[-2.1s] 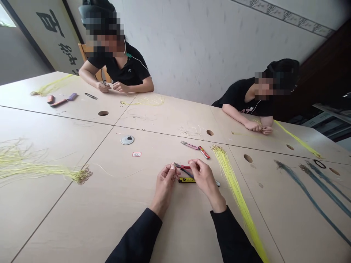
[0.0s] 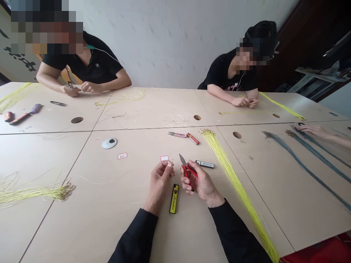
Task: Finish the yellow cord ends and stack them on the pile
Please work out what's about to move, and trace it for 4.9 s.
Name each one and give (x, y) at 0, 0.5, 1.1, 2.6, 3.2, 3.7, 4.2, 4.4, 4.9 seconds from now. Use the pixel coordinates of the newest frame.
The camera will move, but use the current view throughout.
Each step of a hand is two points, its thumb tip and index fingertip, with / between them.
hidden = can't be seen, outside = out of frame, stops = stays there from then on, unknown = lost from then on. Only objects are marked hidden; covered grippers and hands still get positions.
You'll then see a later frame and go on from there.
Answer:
red-handled pliers: (187, 169) (185, 169) (184, 163) (178, 167) (185, 166) (186, 165) (180, 168) stops
single yellow cord: (172, 162) (171, 162) (167, 161) (168, 162) (177, 167) (178, 167) (173, 163) stops
left hand: (172, 163)/(173, 168) (171, 163)/(172, 167) (168, 161)/(169, 167) (169, 162)/(170, 170) (178, 167)/(180, 165) (179, 167)/(179, 170) (174, 165)/(174, 167) stops
right hand: (189, 160)/(182, 173) (187, 164)/(182, 173) (182, 165)/(182, 156) (178, 169)/(176, 174) (180, 170)/(179, 172) (181, 168)/(180, 173) (182, 167)/(181, 175) (182, 168)/(180, 176) (182, 167)/(182, 179)

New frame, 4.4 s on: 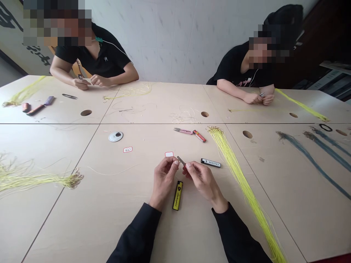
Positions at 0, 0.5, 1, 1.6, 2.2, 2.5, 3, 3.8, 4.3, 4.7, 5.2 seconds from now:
red-handled pliers: (184, 166) (185, 167) (192, 165) (190, 168) (191, 165) (188, 168) (185, 164) (180, 144) stops
single yellow cord: (177, 159) (177, 160) (171, 160) (169, 159) (164, 160) (171, 158) (169, 157) (174, 158) (184, 168) stops
left hand: (179, 161)/(179, 163) (178, 161)/(178, 163) (171, 158)/(171, 173) (172, 157)/(164, 173) (166, 156)/(164, 170) (172, 159)/(170, 153) (171, 157)/(173, 164) (174, 159)/(175, 162) (185, 167)/(185, 169) (185, 168)/(183, 171) (184, 166)/(182, 169)
right hand: (187, 165)/(184, 173) (187, 164)/(186, 176) (193, 156)/(188, 169) (188, 157)/(187, 169) (191, 155)/(188, 167) (187, 159)/(186, 172) (183, 157)/(179, 166) (180, 161)/(176, 159) (184, 169)/(187, 172) (189, 168)/(189, 175) (187, 162)/(192, 173)

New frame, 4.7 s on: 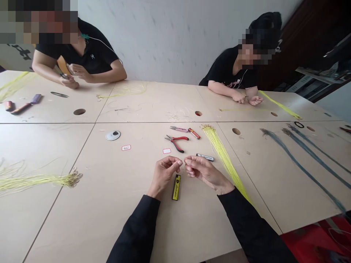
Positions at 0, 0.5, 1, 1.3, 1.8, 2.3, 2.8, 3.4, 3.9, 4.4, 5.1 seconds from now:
yellow and black lighter: (176, 188) (176, 188) (176, 188) (176, 188) (176, 186) (193, 160) (188, 167) (186, 167) (199, 160) (195, 163) (187, 162)
single yellow cord: (183, 163) (182, 161) (182, 160) (184, 162) (174, 153) (176, 155) (174, 160) (172, 175) (184, 158) (182, 158) (181, 159)
left hand: (183, 161)/(181, 165) (182, 159)/(180, 163) (182, 160)/(182, 162) (183, 162)/(183, 163) (175, 153)/(174, 156) (177, 154)/(175, 158) (167, 150)/(167, 161) (147, 149)/(153, 164) (181, 160)/(178, 152) (183, 160)/(182, 163) (181, 159)/(181, 162)
right hand: (187, 160)/(187, 167) (185, 156)/(189, 166) (184, 158)/(182, 161) (185, 162)/(184, 166) (177, 181)/(184, 183) (185, 162)/(186, 159) (178, 167)/(174, 163) (181, 166)/(184, 170) (189, 154)/(187, 159) (190, 154)/(188, 158) (187, 153)/(187, 167)

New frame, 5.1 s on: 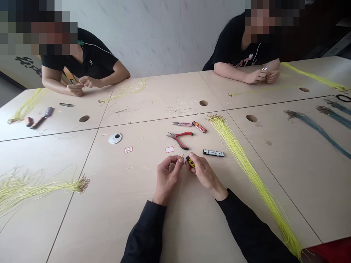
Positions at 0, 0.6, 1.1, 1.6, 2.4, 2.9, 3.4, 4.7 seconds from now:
yellow and black lighter: (190, 162) (189, 163) (189, 163) (194, 160) hidden hidden hidden (225, 149)
single yellow cord: (183, 159) (183, 159) (184, 160) (182, 160) (294, 182) hidden hidden (236, 155)
left hand: (182, 159)/(184, 162) (181, 160)/(183, 162) (183, 161)/(184, 164) (180, 164)/(179, 167) (189, 168)/(189, 172) (190, 166)/(187, 169) (188, 164)/(186, 168) (187, 162)/(185, 167)
right hand: (189, 152)/(190, 168) (188, 154)/(193, 170) (188, 155)/(195, 170) (184, 160)/(182, 159) unknown

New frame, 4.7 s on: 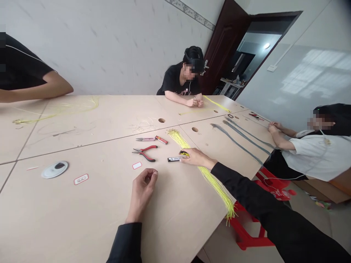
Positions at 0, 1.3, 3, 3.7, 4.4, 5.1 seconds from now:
yellow and black lighter: (184, 154) (168, 170) (169, 167) (170, 163) stops
single yellow cord: hidden hidden (110, 195) (160, 165) stops
left hand: (158, 172)/(157, 178) outside (116, 173)/(110, 168) (160, 164)/(158, 164) (164, 165)/(163, 168) (164, 165)/(164, 168)
right hand: (182, 158)/(180, 154) (164, 171)/(164, 172) (166, 167)/(166, 170) (162, 164)/(160, 166) (165, 162)/(162, 164) (163, 166)/(163, 167)

